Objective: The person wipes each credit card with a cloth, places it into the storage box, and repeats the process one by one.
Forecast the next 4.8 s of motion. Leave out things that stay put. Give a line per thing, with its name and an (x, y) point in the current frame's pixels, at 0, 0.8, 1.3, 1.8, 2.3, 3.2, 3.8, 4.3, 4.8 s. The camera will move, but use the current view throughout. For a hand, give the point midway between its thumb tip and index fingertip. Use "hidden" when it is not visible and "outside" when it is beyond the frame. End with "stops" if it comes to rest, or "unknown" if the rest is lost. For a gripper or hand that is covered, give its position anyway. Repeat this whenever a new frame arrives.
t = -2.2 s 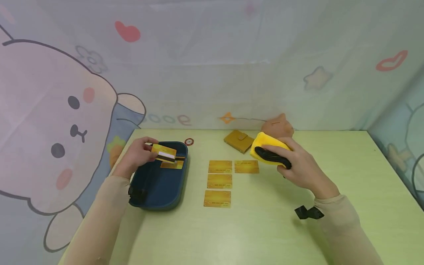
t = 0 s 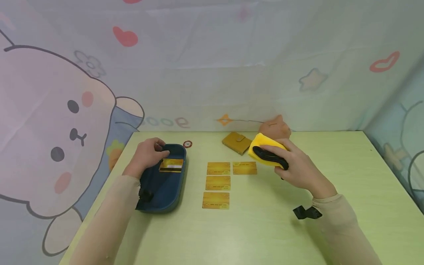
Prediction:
left hand: (169, 148) (208, 150) (232, 161) (235, 160) (236, 164) (237, 163) (237, 164) (238, 165) (241, 160)

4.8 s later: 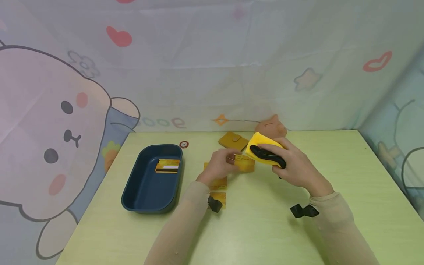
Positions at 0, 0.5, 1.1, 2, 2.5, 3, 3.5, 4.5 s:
yellow cleaning cloth pad with black handle: (264, 149) (263, 150) (257, 153) (247, 161) (245, 163) (248, 161) (248, 161) (256, 156)
gold credit card: (242, 163) (242, 162) (239, 164) hidden hidden (228, 160) (227, 160) (230, 157)
left hand: (238, 160) (233, 157) (232, 159) (236, 163) (235, 160) (231, 157) (228, 157) (222, 154)
right hand: (262, 155) (260, 156) (255, 159) (246, 165) (243, 167) (247, 166) (246, 166) (254, 162)

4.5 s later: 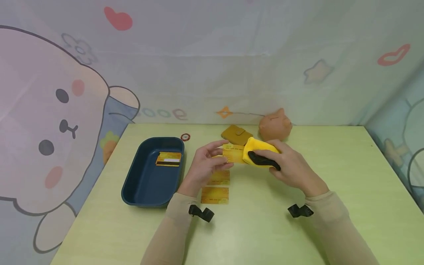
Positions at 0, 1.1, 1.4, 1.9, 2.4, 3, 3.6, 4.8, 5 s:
yellow cleaning cloth pad with black handle: (260, 152) (271, 145) (269, 144) (257, 152) (250, 156) (258, 152) (265, 150) (270, 145) (269, 146)
gold credit card: (235, 153) (236, 156) (239, 153) (235, 155) (236, 155) (236, 154) (235, 153) (180, 146) (168, 150)
left hand: (226, 149) (225, 154) (228, 154) (236, 154) (238, 154) (230, 150) (226, 148) (172, 144) (161, 145)
right hand: (258, 158) (268, 151) (267, 151) (255, 157) (249, 161) (257, 159) (263, 156) (268, 153) (267, 153)

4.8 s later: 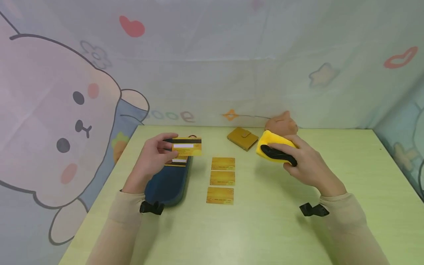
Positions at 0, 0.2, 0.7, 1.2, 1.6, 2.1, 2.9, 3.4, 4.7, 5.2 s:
gold credit card: (187, 146) (175, 150) (166, 163) (171, 172) stops
left hand: (179, 144) (168, 145) (161, 158) (164, 166) (166, 165) (167, 165) (205, 163) (226, 187) (223, 194) (223, 194)

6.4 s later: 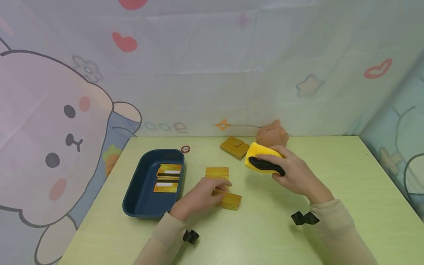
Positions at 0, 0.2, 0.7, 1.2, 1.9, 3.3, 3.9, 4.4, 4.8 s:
yellow cleaning cloth pad with black handle: (263, 158) (261, 160) (258, 162) (253, 165) (244, 172) (256, 166) (264, 159) stops
gold credit card: (228, 199) (233, 189) (235, 178) (232, 177) hidden (230, 166) (228, 165) (232, 166) (235, 167)
left hand: (225, 186) (228, 180) (230, 169) (229, 169) (233, 168) (222, 160) (218, 162) (222, 163) (224, 167)
right hand: (261, 164) (259, 164) (256, 166) (251, 169) (241, 175) (255, 170) (263, 164) stops

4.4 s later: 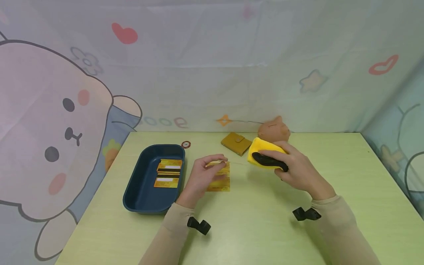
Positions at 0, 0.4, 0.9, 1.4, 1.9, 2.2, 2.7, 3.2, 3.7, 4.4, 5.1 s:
yellow cleaning cloth pad with black handle: (266, 153) (265, 153) (263, 155) (249, 164) (247, 167) (251, 164) (259, 161) (263, 155) (268, 151) stops
gold credit card: (233, 163) (236, 163) (237, 163) (234, 164) (232, 165) (230, 165) (234, 162) (231, 160) (211, 159) (166, 157) (166, 176)
left hand: (224, 160) (225, 163) (227, 163) (232, 163) (234, 162) (229, 160) (226, 158) (219, 157) (201, 154) (160, 149) (163, 169)
right hand: (264, 159) (265, 159) (261, 161) (248, 168) (245, 170) (250, 169) (258, 166) (262, 160) stops

